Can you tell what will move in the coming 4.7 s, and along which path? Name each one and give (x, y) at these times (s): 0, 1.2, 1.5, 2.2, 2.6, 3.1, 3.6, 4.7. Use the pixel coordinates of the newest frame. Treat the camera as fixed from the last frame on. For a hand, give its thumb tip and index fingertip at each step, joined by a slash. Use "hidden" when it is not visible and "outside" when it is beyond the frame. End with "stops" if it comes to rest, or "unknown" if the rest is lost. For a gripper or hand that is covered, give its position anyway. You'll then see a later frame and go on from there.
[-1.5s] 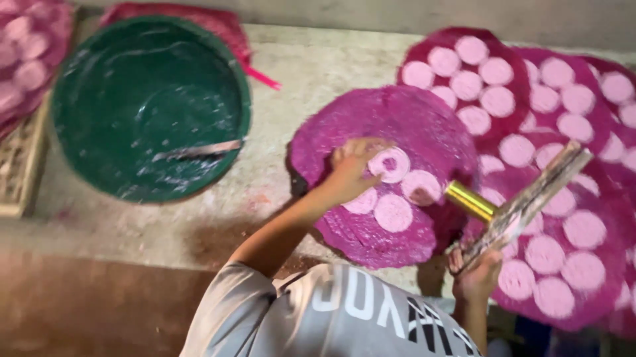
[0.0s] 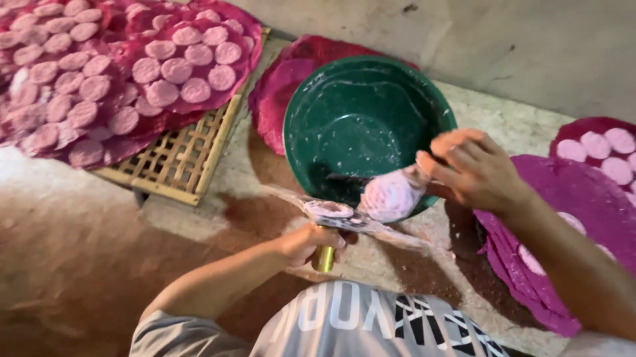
wooden dough press with brass barrel: (333, 218) (289, 185) (292, 189) (300, 188) (300, 187) (316, 195) (305, 187) (333, 151)
dough-covered knife: (356, 179) (391, 188) (424, 186) (414, 198) (440, 196) (448, 195) (425, 196) (373, 177)
left hand: (338, 245)/(354, 227) (310, 198)/(307, 191) (311, 201)/(310, 189) (318, 197)/(315, 186) (317, 195)/(312, 178) (328, 194)/(321, 174) (319, 179)/(306, 156) (329, 153)/(318, 122)
right hand: (425, 175)/(419, 159) (401, 184)/(392, 175) (429, 188)/(431, 190) (412, 203)/(403, 194) (424, 195)/(421, 198) (437, 197)/(440, 199) (463, 204)/(436, 193) (390, 208)/(385, 186)

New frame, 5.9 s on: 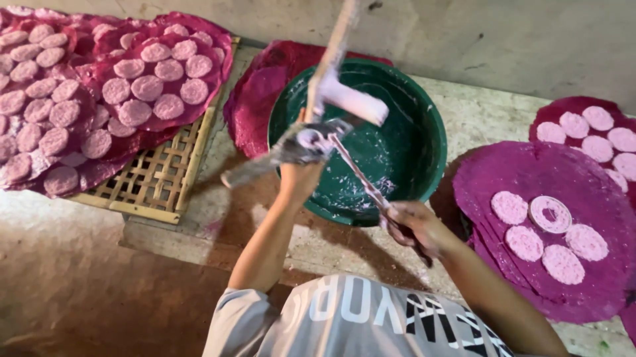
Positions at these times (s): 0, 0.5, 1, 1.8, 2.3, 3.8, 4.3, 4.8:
wooden dough press with brass barrel: (310, 137) (310, 136) (318, 141) (333, 152) (304, 167) (313, 147) (341, 146) (338, 143)
dough-covered knife: (376, 195) (365, 196) (378, 165) (398, 184) (418, 130) (431, 160) (410, 145) (407, 143)
left hand: (330, 144)/(314, 117) (312, 137)/(293, 117) (319, 148)/(303, 122) (327, 156)/(313, 116) (304, 195)/(310, 164) (325, 165)/(320, 131) (353, 163)/(330, 117) (357, 161)/(335, 118)
right hand: (391, 212)/(387, 228) (385, 208)/(376, 188) (390, 196)/(383, 178) (412, 193)/(388, 163) (456, 157)/(443, 127) (446, 178)/(426, 165) (424, 180)/(420, 142) (439, 173)/(414, 134)

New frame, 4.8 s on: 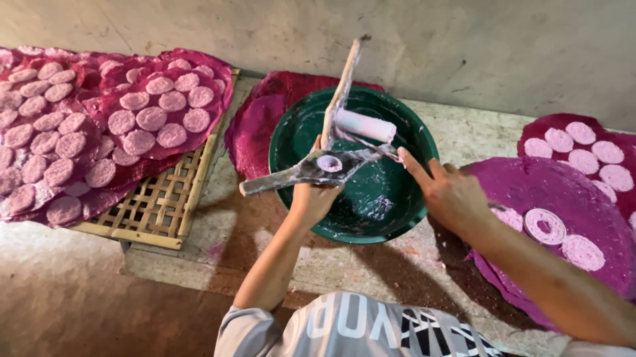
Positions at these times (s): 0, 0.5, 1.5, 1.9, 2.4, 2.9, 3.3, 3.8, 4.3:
wooden dough press with brass barrel: (329, 159) (331, 178) (434, 243) (462, 282) (618, 225) (596, 180) (603, 176) (612, 174) outside
dough-covered knife: (396, 157) (401, 186) (375, 179) stops
white ring mold: (545, 226) (545, 226) (545, 226) (545, 226) (545, 226) (545, 226) (545, 226) (546, 207) (553, 208)
left hand: (348, 175)/(325, 135) (333, 183)/(323, 141) (404, 271)/(416, 251) (456, 339)/(484, 308) (571, 149)/(578, 158) (523, 132)/(525, 147) (532, 128)/(531, 141) (550, 181)/(543, 165) (534, 202)/(549, 196)
right hand: (428, 184)/(401, 148) (423, 198)/(397, 176) (553, 262)/(490, 204) (466, 301)/(465, 261) (632, 246)/(610, 281) (611, 196)/(599, 215) (616, 191)/(607, 206) (634, 194)/(618, 216) outside

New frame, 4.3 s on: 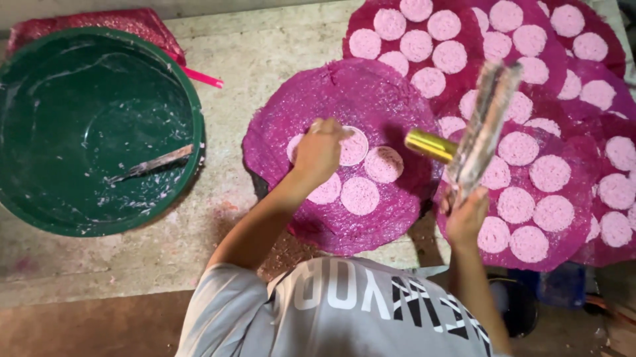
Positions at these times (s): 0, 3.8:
wooden dough press with brass barrel: (475, 144) (301, 95)
white ring mold: (349, 146) (292, 264)
left hand: (335, 142)/(350, 130) (441, 222)/(447, 196)

